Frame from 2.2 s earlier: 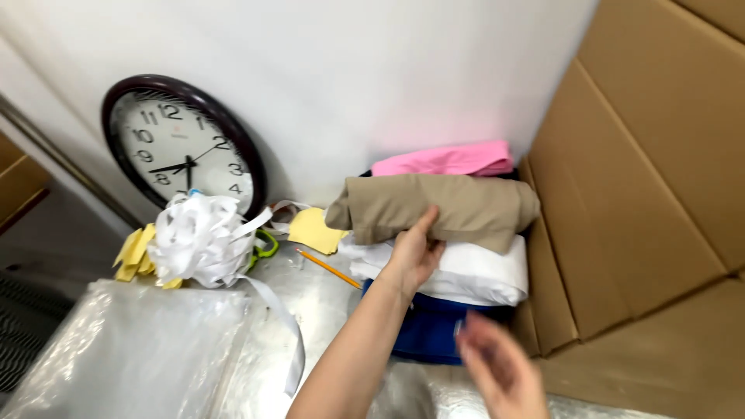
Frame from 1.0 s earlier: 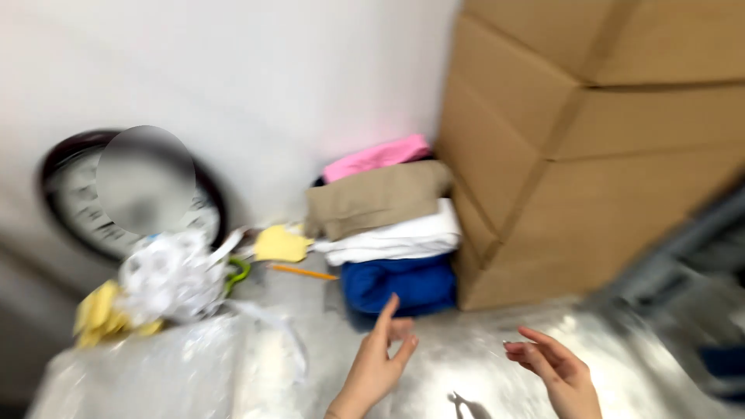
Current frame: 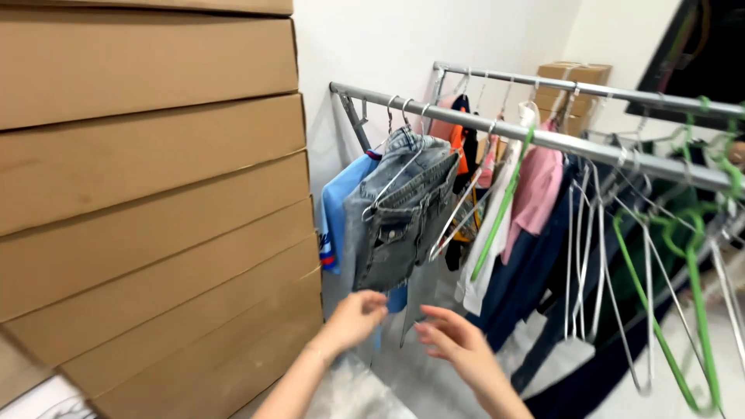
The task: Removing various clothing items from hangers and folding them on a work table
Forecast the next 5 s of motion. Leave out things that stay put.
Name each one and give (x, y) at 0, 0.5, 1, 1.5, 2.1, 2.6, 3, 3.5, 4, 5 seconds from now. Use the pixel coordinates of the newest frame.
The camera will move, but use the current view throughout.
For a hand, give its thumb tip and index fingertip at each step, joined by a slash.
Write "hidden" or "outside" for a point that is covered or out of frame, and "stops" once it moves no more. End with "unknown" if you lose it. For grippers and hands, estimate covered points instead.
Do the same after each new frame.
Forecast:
dark denim shorts: (403, 239) (414, 222) (408, 225) (393, 368) outside outside outside outside outside outside
silver wire hanger: (410, 177) (427, 153) (418, 147) (355, 323) outside outside outside outside hidden hidden
left hand: (385, 310)/(384, 299) (386, 201)/(379, 210) (373, 205)/(366, 225) outside outside outside outside (568, 418)/outside outside unknown
right hand: (428, 329)/(421, 310) (390, 261)/(389, 245) (402, 244)/(402, 227) (354, 329)/(355, 314) (354, 403)/outside outside outside outside outside outside

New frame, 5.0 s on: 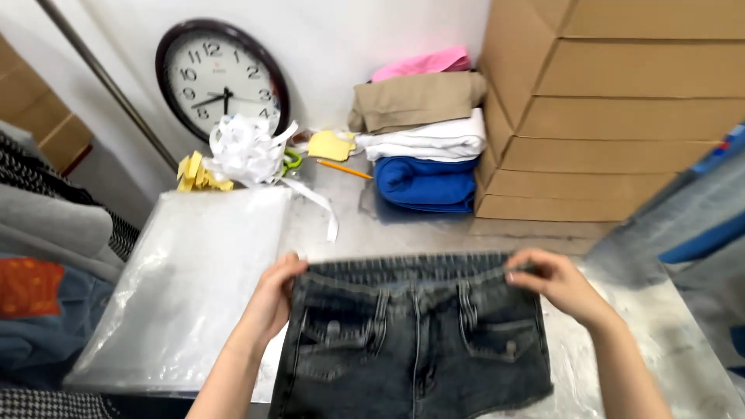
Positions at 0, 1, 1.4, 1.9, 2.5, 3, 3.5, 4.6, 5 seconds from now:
dark denim shorts: (416, 340) (409, 304) (407, 284) (400, 299) (404, 326) (416, 324) (422, 326) (465, 310) (471, 304)
left hand: (307, 264)/(289, 275) (362, 248)/(353, 256) (330, 275)/(309, 269) (329, 286)/(329, 284) (442, 300)/(431, 289) (359, 271)/(359, 266) (382, 270)/(351, 257) (418, 362)/(420, 366) (437, 361)/(433, 357)
right hand: (506, 281)/(504, 268) (445, 238)/(455, 239) (419, 271)/(416, 257) (378, 314)/(389, 309) (448, 324)/(445, 316) (469, 325)/(476, 319) (474, 333)/(492, 312) (407, 410)/(417, 345) (437, 365)/(436, 345)

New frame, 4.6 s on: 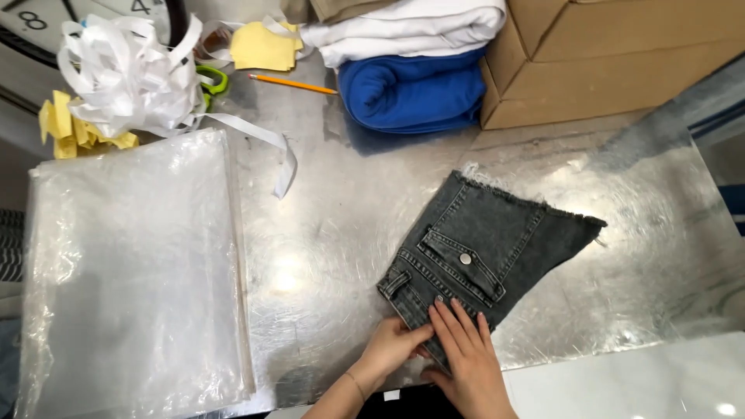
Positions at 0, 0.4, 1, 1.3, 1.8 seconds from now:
left hand: (435, 328)/(436, 328) (464, 339)/(458, 333) (437, 244)/(414, 242) (420, 234)/(413, 254) (429, 280)/(433, 262)
right hand: (428, 373)/(432, 313) (460, 335)/(456, 311) (449, 347)/(448, 315) (438, 353)/(441, 314) (465, 354)/(460, 332)

